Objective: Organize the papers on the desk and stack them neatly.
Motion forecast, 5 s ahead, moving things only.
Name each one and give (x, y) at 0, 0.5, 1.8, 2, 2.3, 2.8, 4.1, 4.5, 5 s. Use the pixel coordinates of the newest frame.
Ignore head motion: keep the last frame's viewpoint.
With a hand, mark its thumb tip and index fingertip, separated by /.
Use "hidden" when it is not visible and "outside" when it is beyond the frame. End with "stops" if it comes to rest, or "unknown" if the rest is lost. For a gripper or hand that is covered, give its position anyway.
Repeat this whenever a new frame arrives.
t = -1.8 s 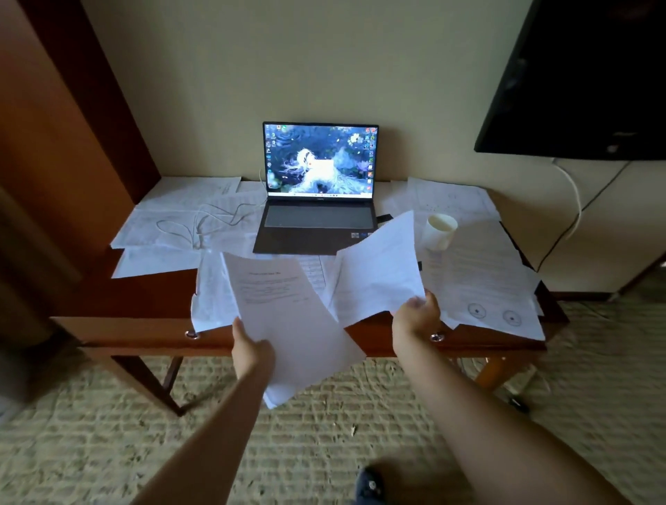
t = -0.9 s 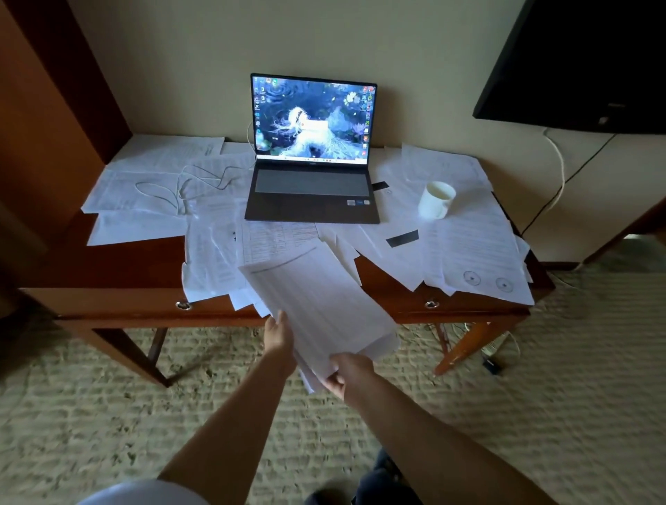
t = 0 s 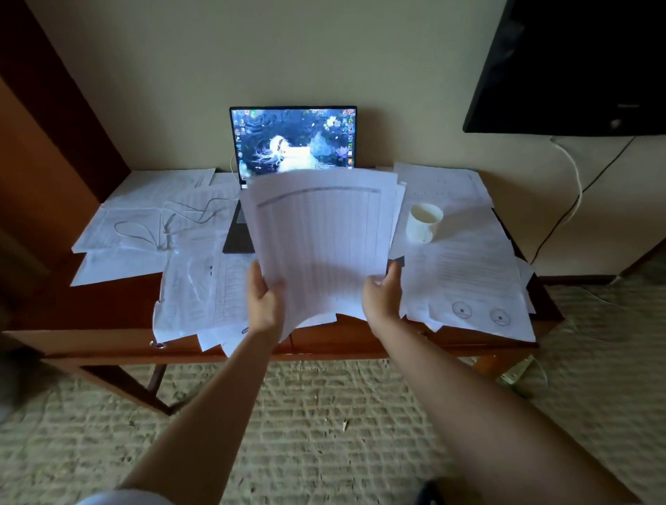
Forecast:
stack of white papers: (323, 248) (364, 249) (412, 302) (414, 302) (424, 303) (424, 296) (401, 307) (403, 343) (393, 311)
sheet with printed table: (323, 248) (364, 249) (412, 302) (414, 302) (424, 303) (424, 296) (401, 307) (403, 343) hidden
document with two round stamps: (470, 279) (470, 279) (484, 263) (488, 256) (493, 256) (507, 254) (477, 150) (387, 233) (391, 310)
left hand: (284, 284)/(280, 261) (346, 273)/(340, 279) (390, 337)/(389, 330) (392, 337)/(391, 327) (393, 332)/(391, 323) (398, 329)/(397, 321) (375, 333)/(366, 324) (365, 320)/(366, 318) (355, 307)/(368, 319)
right hand: (377, 280)/(383, 260) (410, 267)/(409, 252) (526, 284)/(523, 272) (536, 265)/(533, 251) (537, 260)/(528, 250) (531, 302)/(529, 291) (483, 226)/(476, 201) (460, 252)/(455, 233) (452, 314)/(437, 305)

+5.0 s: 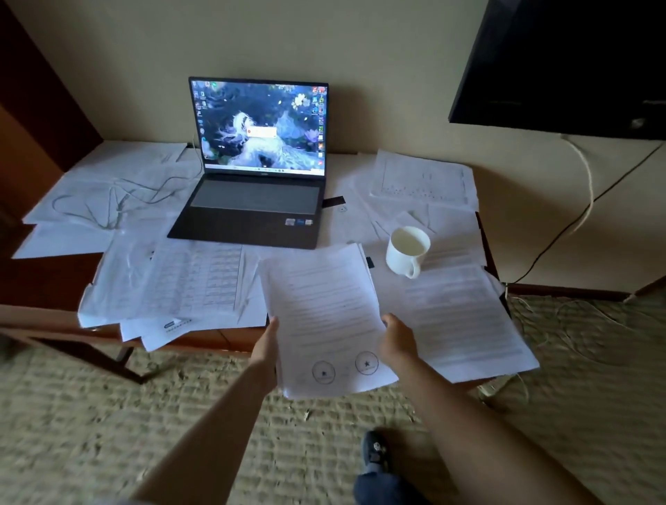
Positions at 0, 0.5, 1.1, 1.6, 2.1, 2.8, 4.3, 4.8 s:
stack of white papers: (326, 323) (325, 316) (327, 278) (337, 214) (342, 191) (337, 201) (346, 192) (338, 272)
document with two round stamps: (326, 321) (325, 316) (327, 278) (337, 214) (342, 191) (337, 201) (346, 192) (338, 272)
white mug: (407, 251) (407, 251) (417, 242) (401, 190) (396, 162) (396, 175) stops
left hand: (280, 316)/(297, 329) (292, 346)/(296, 329) (284, 316)/(295, 299) (302, 250)/(309, 237) (309, 218)/(316, 210) (309, 240)/(312, 225) (326, 205)/(323, 211) (312, 300)/(311, 301)
right hand: (391, 334)/(380, 321) (385, 332)/(372, 321) (403, 261)/(423, 267) (400, 204)/(394, 224) (396, 183)/(392, 190) (380, 214)/(378, 210) (390, 215)/(387, 200) (389, 296)/(401, 282)

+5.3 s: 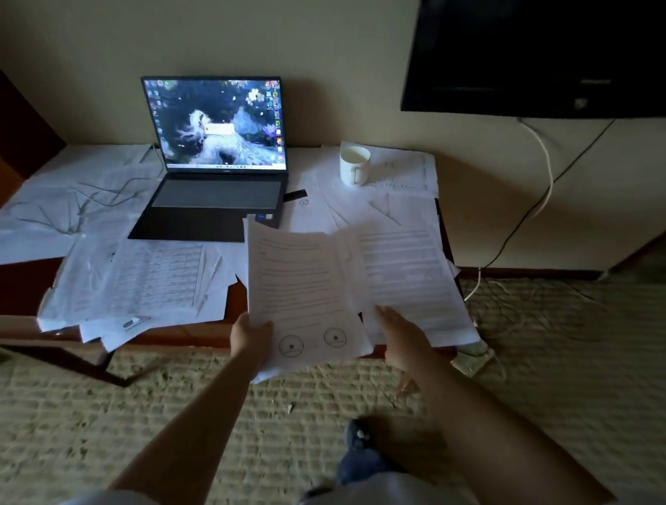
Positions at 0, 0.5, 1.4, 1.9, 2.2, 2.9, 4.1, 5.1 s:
stack of white papers: (301, 297) (294, 321) (317, 248) (282, 208) (288, 199) (268, 254) (298, 288) (267, 278)
sheet with gray stripes: (414, 286) (302, 299) (321, 251) (283, 215) (290, 206) (267, 261) hidden hidden
sheet with two black bars: (304, 213) (304, 213) (304, 213) (304, 213) (304, 213) (311, 215) (296, 276) (267, 272)
blank white sheet: hidden hidden hidden hidden hidden (337, 308) hidden (320, 239)
left hand: (267, 326)/(262, 317) (250, 319)/(265, 328) (263, 253)/(262, 240) (266, 209)/(264, 221) (264, 218)/(249, 222) (246, 262)/(241, 265) (244, 272)/(274, 288) (235, 297)/(236, 288)
right hand: (386, 344)/(373, 306) (287, 356)/(282, 343) (348, 240)/(361, 216) (327, 201)/(330, 196) (322, 212)/(332, 197) (329, 237)/(345, 235) (361, 279)/(355, 273) (346, 245)/(350, 246)

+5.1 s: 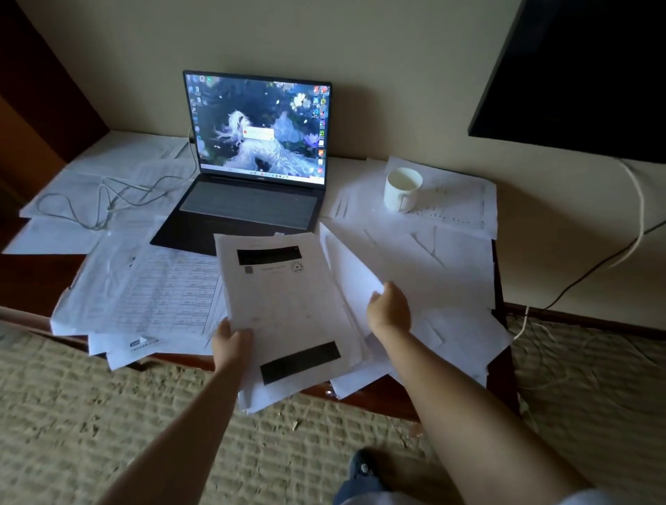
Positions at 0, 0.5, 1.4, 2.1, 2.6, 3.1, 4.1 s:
stack of white papers: (286, 318) (306, 342) (328, 351) (314, 339) (316, 368) (338, 341) (345, 345)
sheet with two black bars: (286, 312) (291, 369) hidden hidden hidden hidden hidden
blank white sheet: (352, 276) (398, 243) (329, 348) (316, 334) (296, 393) hidden hidden
blank white sheet: hidden hidden (400, 305) (431, 254) (335, 323) (338, 341) (345, 345)
blank white sheet: (447, 307) (447, 307) (447, 307) (447, 307) (447, 307) (436, 309) (428, 316)
left hand: (247, 337)/(251, 325) (253, 351)/(260, 341) (283, 360)/(284, 345) (273, 354)/(274, 340) (276, 332)/(293, 346) (306, 357)/(302, 338) (302, 360)/(304, 337)
right hand: (381, 290)/(385, 289) (465, 267)/(470, 250) (405, 340)/(422, 330) (465, 302)/(468, 301) (369, 376)/(375, 364) (437, 341)/(455, 328) (442, 358)/(487, 357)

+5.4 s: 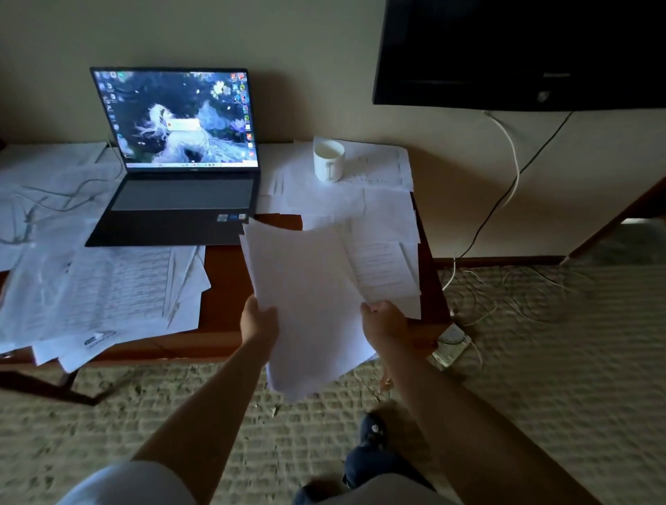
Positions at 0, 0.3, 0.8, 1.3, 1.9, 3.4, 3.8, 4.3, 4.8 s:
stack of white papers: (307, 307) (308, 286) (289, 288) (269, 310) (283, 291) (305, 311) (308, 312) stops
blank white sheet: (309, 307) (339, 253) (313, 252) (254, 314) hidden hidden hidden hidden hidden
printed text document: (380, 271) (377, 259) (370, 251) (335, 264) (304, 267) (336, 291) (340, 288) (334, 288) (342, 292)
left hand: (271, 313)/(272, 300) (264, 285)/(262, 276) (245, 292)/(244, 285) (226, 315)/(224, 305) (248, 296)/(245, 291) (279, 311)/(275, 309) (290, 311)/(283, 310) (252, 299)/(256, 303) (282, 306)/(265, 317)
right hand: (364, 305)/(371, 308) (389, 278)/(408, 274) (423, 245)/(416, 242) (370, 292)/(373, 296) (368, 273)/(366, 251) (397, 282)/(394, 280) (391, 298)/(392, 293) (389, 296)/(388, 299) (400, 284)/(397, 273)

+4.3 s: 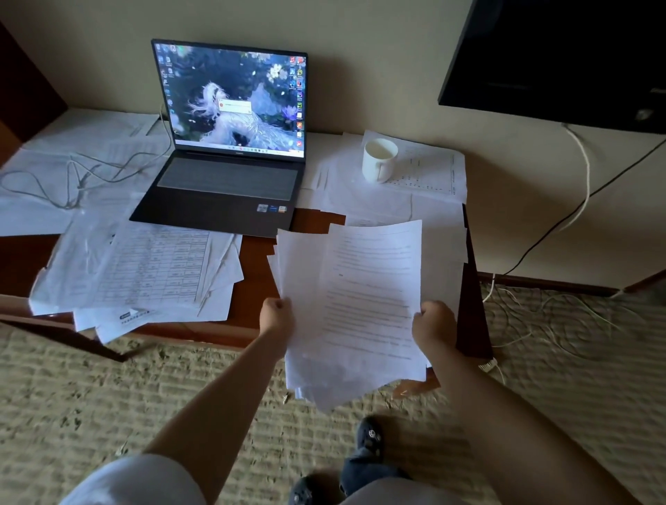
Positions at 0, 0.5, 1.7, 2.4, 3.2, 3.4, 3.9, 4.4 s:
stack of white papers: (338, 318) (342, 318) (341, 328) (346, 330) (345, 324) (340, 318) (350, 312) (359, 282)
printed text document: (369, 302) (378, 307) (358, 227) (320, 245) (349, 282) (349, 323) (368, 303) (364, 282)
left hand: (283, 299)/(287, 304) (313, 311)/(294, 322) (300, 311)/(304, 317) (302, 315)/(307, 317) (284, 302)/(298, 305) (296, 290)/(301, 304) (314, 305)/(294, 293) (329, 306)/(325, 286)
right hand: (426, 317)/(426, 322) (441, 308)/(439, 294) (396, 250)/(387, 240) (391, 255)/(380, 242) (395, 299)/(391, 294) (391, 313)/(392, 297) (400, 287)/(411, 283) (390, 283)/(402, 264)

